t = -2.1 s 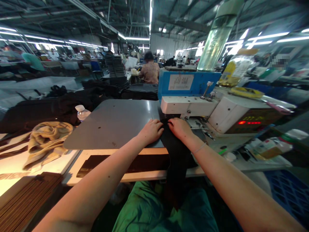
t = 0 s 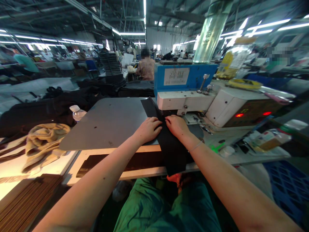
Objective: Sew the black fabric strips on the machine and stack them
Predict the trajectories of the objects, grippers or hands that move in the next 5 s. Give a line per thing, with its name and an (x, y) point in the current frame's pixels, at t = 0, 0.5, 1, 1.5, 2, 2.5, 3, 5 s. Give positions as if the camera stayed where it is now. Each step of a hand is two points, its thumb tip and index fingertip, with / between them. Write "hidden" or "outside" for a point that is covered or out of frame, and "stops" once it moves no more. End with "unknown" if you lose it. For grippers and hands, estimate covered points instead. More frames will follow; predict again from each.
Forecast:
black fabric strip: (168, 137) (168, 136) (168, 135) (167, 132) (161, 121) (153, 111) (147, 105) (123, 171)
right hand: (166, 120)/(165, 120) (167, 120)/(165, 120) (167, 120)/(165, 120) (167, 120)/(165, 120) (166, 120)/(166, 122) (167, 119)/(166, 121) (167, 121)/(165, 121) (188, 158)/(186, 155)

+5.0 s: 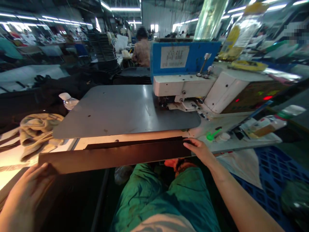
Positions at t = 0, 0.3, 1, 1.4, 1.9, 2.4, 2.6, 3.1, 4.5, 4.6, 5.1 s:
black fabric strip: (118, 157) (125, 151) (136, 147) stops
black fabric strip: hidden hidden outside outside (123, 167) (162, 150) (167, 145) (169, 143) (170, 137) (170, 137) (168, 133)
right hand: (185, 144)/(183, 142) (191, 142)/(189, 140) (184, 148)/(179, 148) (161, 157)/(154, 155) (140, 161)/(134, 164) (160, 119)/(158, 119) (162, 117)/(161, 116) (163, 110)/(163, 106) (163, 107)/(162, 106) stops

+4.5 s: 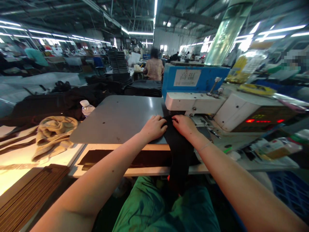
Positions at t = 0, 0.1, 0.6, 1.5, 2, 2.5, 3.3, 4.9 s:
black fabric strip: (181, 151) (181, 151) (179, 147) (177, 142) (174, 138) (173, 137) (173, 136) (158, 108)
left hand: (167, 126)/(166, 122) (167, 126)/(166, 122) (168, 128)/(169, 123) (169, 128)/(169, 124) (169, 128)/(169, 124) (168, 128)/(170, 125) (169, 129)/(170, 125) (160, 118)/(166, 116)

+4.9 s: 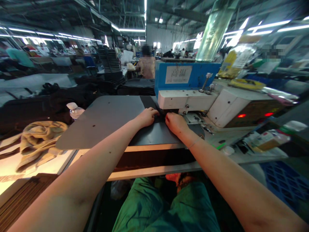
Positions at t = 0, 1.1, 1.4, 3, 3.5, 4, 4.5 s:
black fabric strip: (151, 107) (143, 122) (150, 168) (134, 154) (139, 167) (137, 161) (137, 161)
left hand: (153, 117)/(159, 115) (136, 159)/(140, 158) unknown
right hand: (167, 118)/(166, 119) (163, 148)/(155, 141) (162, 189)/(153, 187) (201, 152)/(200, 148) (196, 163)/(192, 158) (163, 172)/(159, 162) (165, 169)/(160, 161)

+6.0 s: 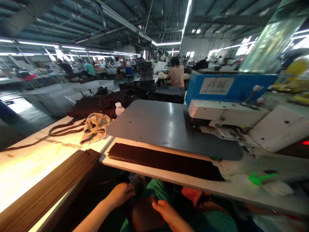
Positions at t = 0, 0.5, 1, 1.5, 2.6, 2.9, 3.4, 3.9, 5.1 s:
black fabric strip: (142, 213) (170, 218) (210, 224) (232, 216) (216, 157) (212, 157) (210, 156) (210, 155) (209, 153)
left hand: (134, 194)/(135, 194) (168, 219)/(170, 206) (164, 206)/(165, 196) outside/(218, 189) (187, 139)/(188, 134) (186, 137)/(189, 133) (186, 135)/(189, 132) (187, 134)/(189, 130) (188, 134)/(189, 129)

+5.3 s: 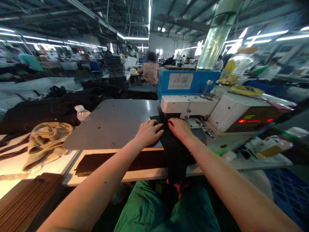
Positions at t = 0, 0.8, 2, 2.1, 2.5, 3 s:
black fabric strip: (176, 150) (174, 145) (171, 140) (171, 140) (171, 138) (169, 136)

